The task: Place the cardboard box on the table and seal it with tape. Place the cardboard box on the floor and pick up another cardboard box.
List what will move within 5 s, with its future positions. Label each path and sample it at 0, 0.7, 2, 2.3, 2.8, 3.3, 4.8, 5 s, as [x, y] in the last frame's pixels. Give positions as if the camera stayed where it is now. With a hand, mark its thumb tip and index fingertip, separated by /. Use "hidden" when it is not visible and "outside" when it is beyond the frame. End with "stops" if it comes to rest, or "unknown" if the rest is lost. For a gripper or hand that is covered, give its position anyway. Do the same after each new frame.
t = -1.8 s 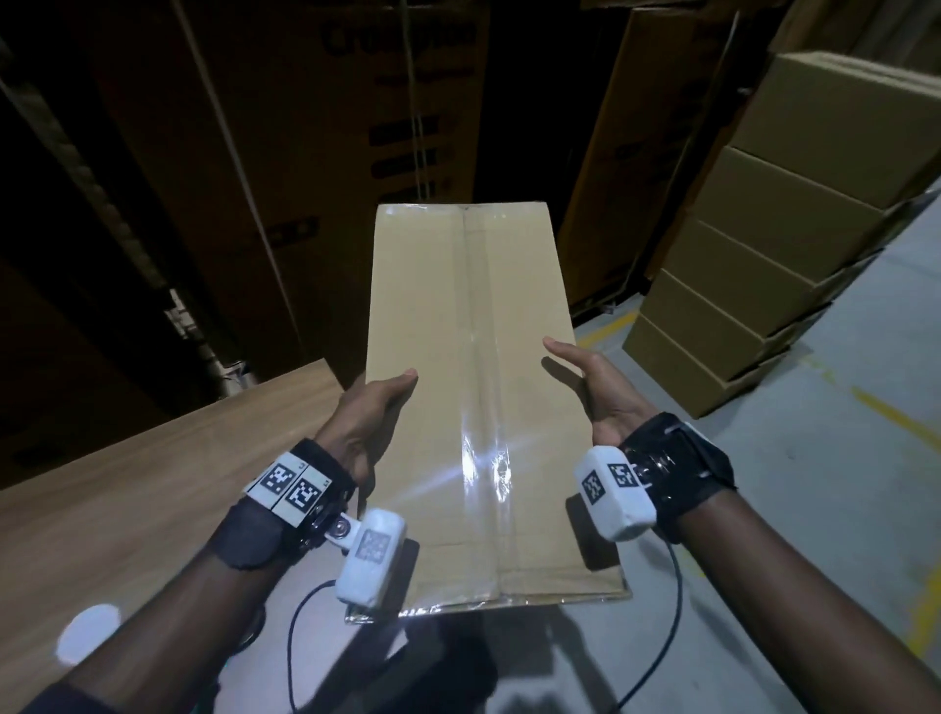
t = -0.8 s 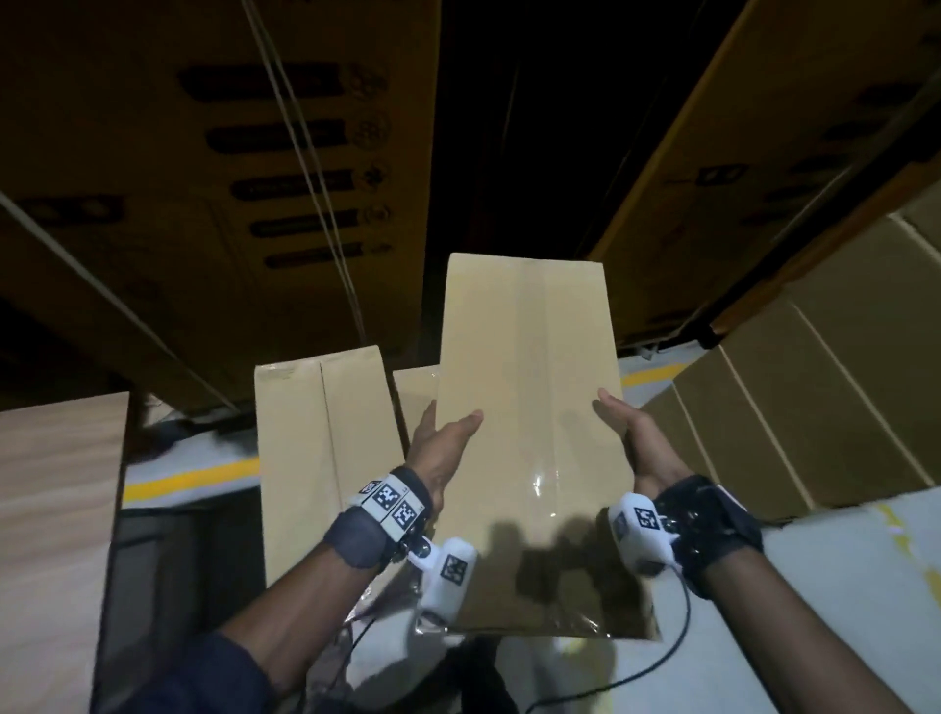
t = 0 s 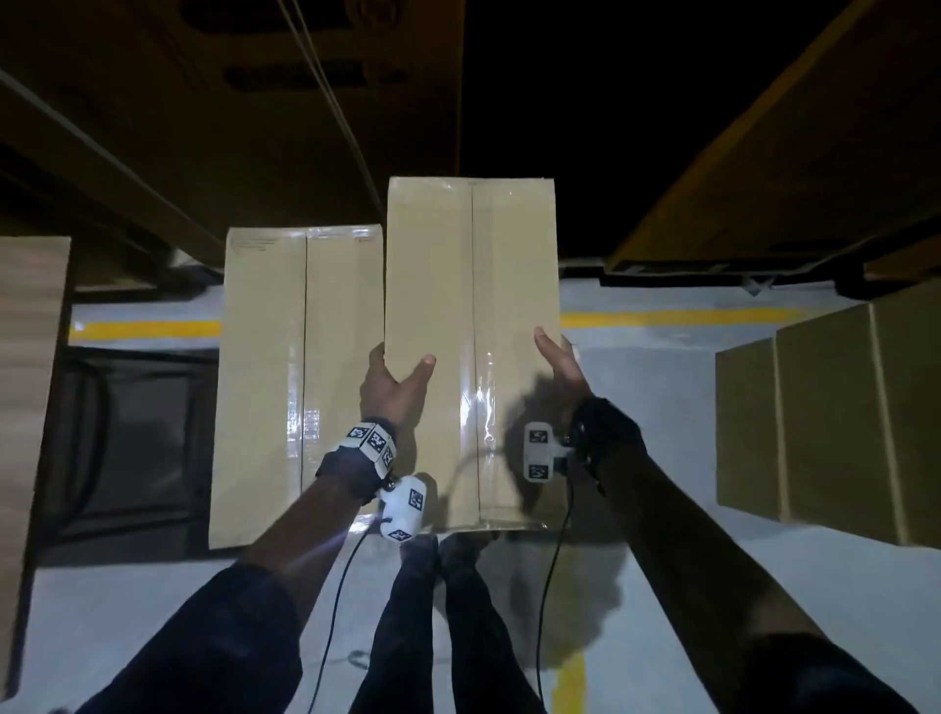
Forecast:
left hand: [429, 354]/[379, 346] [349, 440]/[330, 416] outside outside outside outside outside outside
right hand: [538, 327]/[560, 333] [570, 360]/[575, 354] outside outside outside outside outside outside

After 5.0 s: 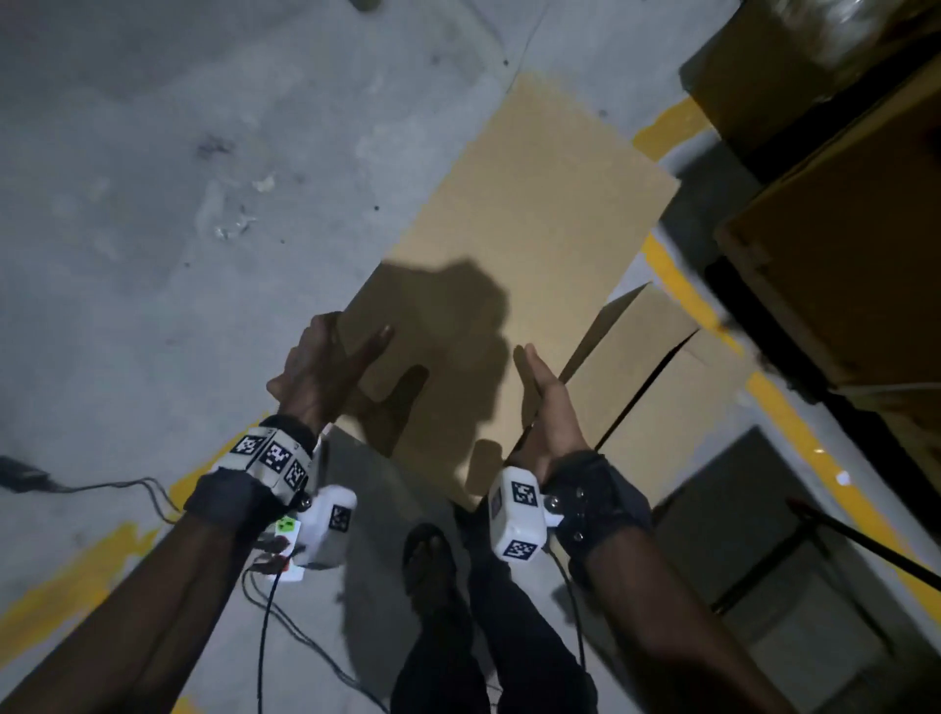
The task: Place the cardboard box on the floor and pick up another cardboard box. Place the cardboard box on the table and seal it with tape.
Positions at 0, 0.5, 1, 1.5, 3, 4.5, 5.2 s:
plain cardboard box: [500, 287] hidden hidden hidden hidden outside outside

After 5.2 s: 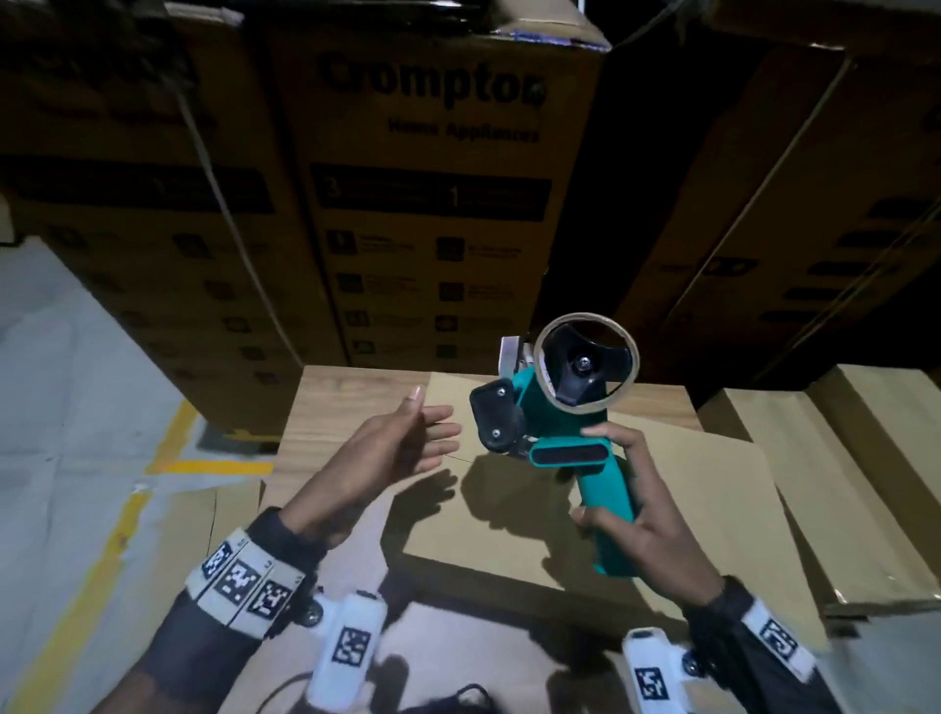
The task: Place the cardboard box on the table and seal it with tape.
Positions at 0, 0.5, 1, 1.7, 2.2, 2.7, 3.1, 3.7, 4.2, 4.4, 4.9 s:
teal tape dispenser with tape roll: [563, 420] [477, 416] [479, 417] [481, 417] [459, 431] [518, 423] [514, 433] [507, 436] [509, 437] stops
left hand: [419, 389]/[453, 409] [400, 399]/[443, 440] [403, 447]/[424, 426] [399, 450]/[407, 431] [394, 460]/[399, 456] [382, 438]/[382, 437] [384, 441]/[385, 441] [406, 455]/[400, 460] [425, 457]/[419, 418] [443, 488]/[422, 424] [467, 499]/[442, 427]
right hand: [581, 520]/[589, 435] [511, 505]/[514, 439] [515, 509]/[517, 442] [516, 498]/[517, 438] [518, 487]/[505, 440] [584, 466]/[563, 427] [579, 476]/[558, 439] [572, 479]/[545, 440] [572, 482]/[548, 443] [574, 482]/[548, 444] [566, 483]/[553, 450]

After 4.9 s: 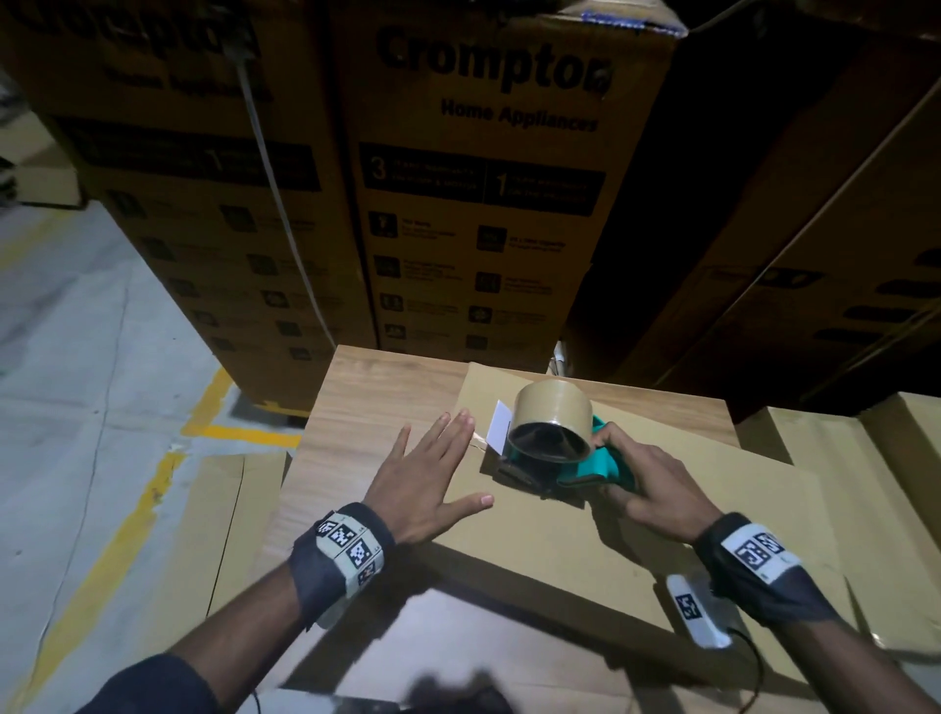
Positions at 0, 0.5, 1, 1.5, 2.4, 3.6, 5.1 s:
plain cardboard box: [617, 515] [617, 515] [618, 520] [620, 516] [541, 484] [539, 485] [437, 435]
teal tape dispenser with tape roll: [548, 445] [654, 472] [726, 498] [724, 499] [623, 457] [753, 537] [624, 486]
left hand: [492, 497]/[472, 420] [500, 510]/[472, 421] [528, 510]/[470, 418] [587, 545]/[531, 444] [441, 440]/[428, 370] [437, 437]/[427, 372] [602, 548]/[573, 452]
right hand: [597, 492]/[587, 457] [714, 527]/[707, 481] [792, 551]/[781, 502] [787, 555]/[785, 510] [668, 519]/[672, 477] [774, 591]/[774, 559] [646, 542]/[647, 505]

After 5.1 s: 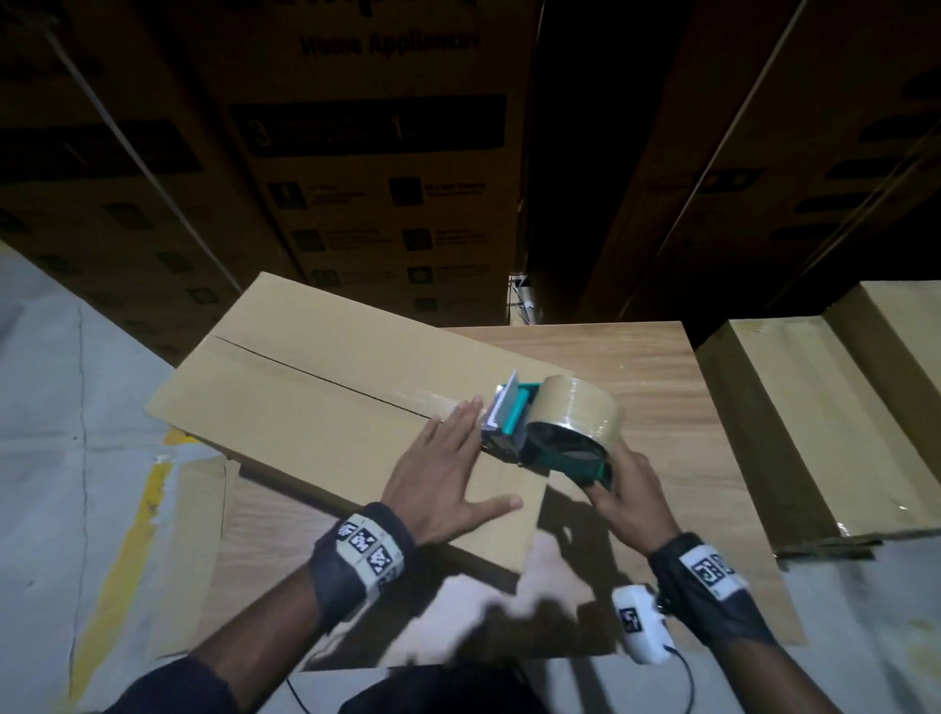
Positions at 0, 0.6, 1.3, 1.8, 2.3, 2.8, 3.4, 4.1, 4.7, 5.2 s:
plain cardboard box: [365, 409] [339, 412] [352, 412] [346, 409] [350, 409] [311, 388] [318, 383] [322, 379] [329, 375] [332, 368]
teal tape dispenser with tape roll: [553, 430] [512, 379] [515, 426] [528, 442] [538, 442] [468, 415] [586, 461] [593, 472] [540, 481] [512, 529]
left hand: [522, 498]/[491, 405] [370, 415]/[318, 359] [276, 383]/[273, 357] [384, 449]/[366, 376] [537, 548]/[498, 444] [467, 513]/[441, 424] [464, 510]/[457, 413] [485, 473]/[492, 418] [486, 475]/[493, 418] [477, 493]/[494, 415]
right hand: [579, 482]/[576, 445] [547, 430]/[533, 384] [557, 475]/[534, 427] [565, 488]/[541, 431] [574, 488]/[559, 432] [510, 467]/[494, 442] [643, 517]/[617, 483] [647, 527]/[624, 496] [582, 538]/[561, 508] [552, 577]/[535, 547]

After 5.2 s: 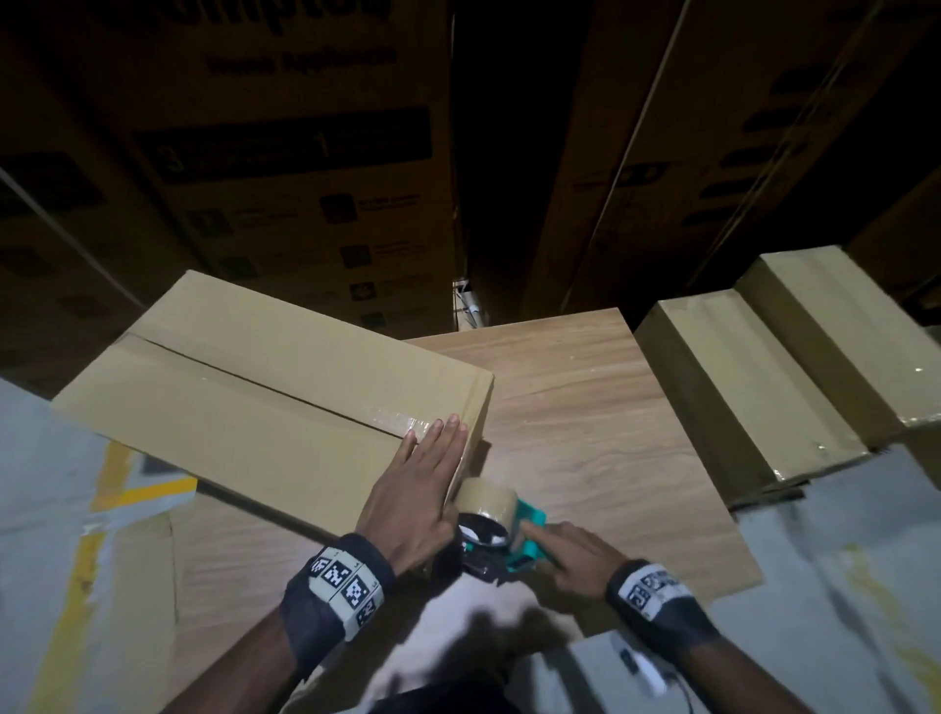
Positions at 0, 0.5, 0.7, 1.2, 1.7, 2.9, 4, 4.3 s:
plain cardboard box: [287, 397] [335, 378] [362, 366] [356, 373] [342, 372] stops
teal tape dispenser with tape roll: [493, 530] [572, 511] [567, 506] [556, 524] [565, 517] [369, 572] [392, 478] [390, 469]
left hand: [454, 500]/[461, 421] [412, 518]/[461, 449] [353, 538]/[420, 465] [397, 556]/[384, 502] [394, 569]/[393, 509] [322, 571]/[353, 574] [188, 525]/[193, 532] [201, 514]/[205, 529]
right hand: [537, 569]/[516, 543] [585, 561]/[580, 539] [568, 548]/[569, 525] [560, 562]/[562, 547] [561, 558]/[568, 542] [369, 662]/[387, 607] [422, 551]/[420, 484] [418, 529]/[404, 453]

